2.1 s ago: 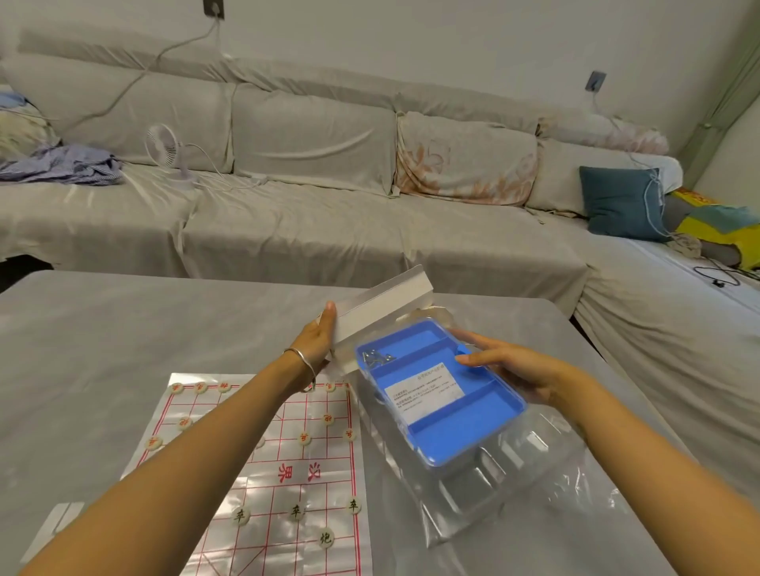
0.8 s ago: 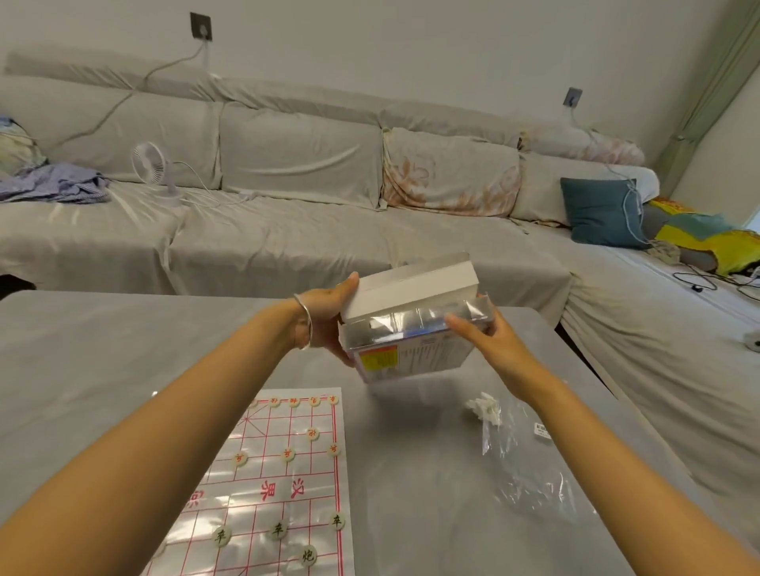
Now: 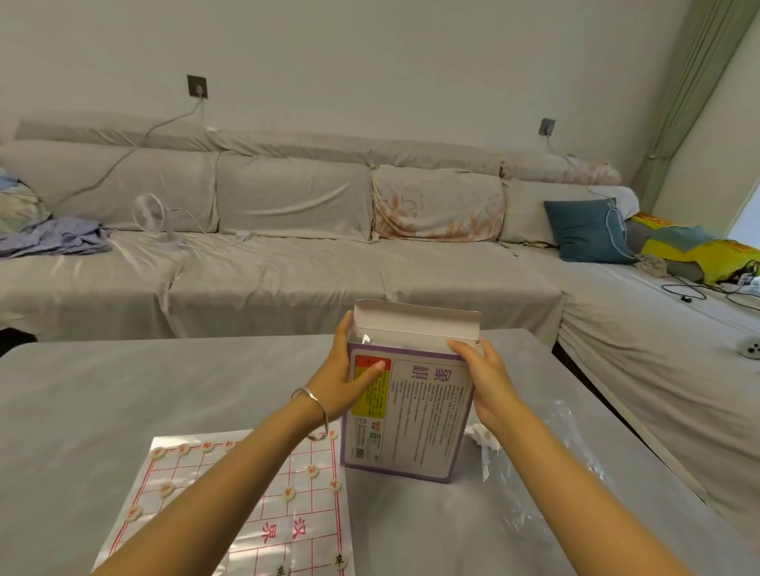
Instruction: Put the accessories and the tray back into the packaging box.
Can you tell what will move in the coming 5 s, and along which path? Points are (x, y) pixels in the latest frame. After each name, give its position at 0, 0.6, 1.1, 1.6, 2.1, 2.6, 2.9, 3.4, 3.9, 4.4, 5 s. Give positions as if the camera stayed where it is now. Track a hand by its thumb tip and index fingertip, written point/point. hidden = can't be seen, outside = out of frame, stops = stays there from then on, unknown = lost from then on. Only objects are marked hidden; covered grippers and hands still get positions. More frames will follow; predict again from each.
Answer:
purple chess packaging box: (408, 401) (398, 399) (396, 401) (397, 401) (397, 399) (393, 402) (401, 383) (370, 343) (413, 314) (445, 361) (455, 360)
blue tray in clear plastic insert: hidden hidden hidden hidden hidden hidden hidden (396, 337) (424, 304) (455, 355) (462, 353)
left hand: (388, 365)/(358, 310) (345, 304)/(347, 305) (358, 328)/(366, 322) (363, 346)/(364, 328) (367, 343)/(364, 321) (371, 341)/(364, 316) (362, 320)/(366, 351) (335, 324)/(334, 323) (365, 309)/(366, 310) (403, 358)/(396, 352) (442, 371)/(436, 356)
right hand: (451, 338)/(453, 335) (461, 320)/(445, 328) (453, 335)/(441, 331) (447, 351)/(442, 336) (454, 332)/(445, 321) (447, 355)/(442, 344) (441, 347)/(440, 336) (439, 343)/(451, 318) (465, 318)/(462, 314) (488, 364)/(488, 367) (531, 402)/(536, 381)

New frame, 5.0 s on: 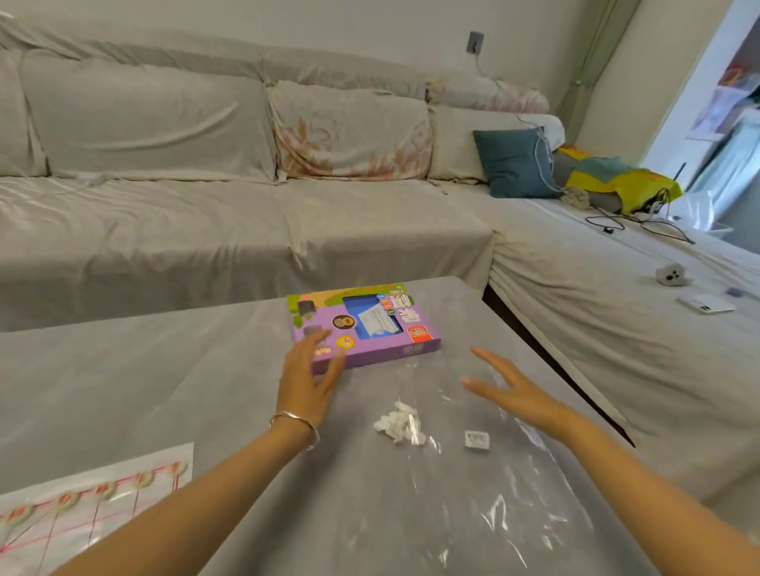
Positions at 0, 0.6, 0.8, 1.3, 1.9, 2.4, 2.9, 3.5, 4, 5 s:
clear plastic wrapper with white tissue: (463, 469) (426, 469) (407, 465) (360, 489) outside hidden hidden hidden hidden hidden
left hand: (342, 353)/(334, 332) (421, 433)/(441, 451) (407, 423)/(434, 449) (392, 563)/(345, 412) unknown
right hand: (463, 383)/(468, 349) (434, 470)/(443, 416) (415, 456)/(426, 412) (388, 416)/(339, 435) unknown

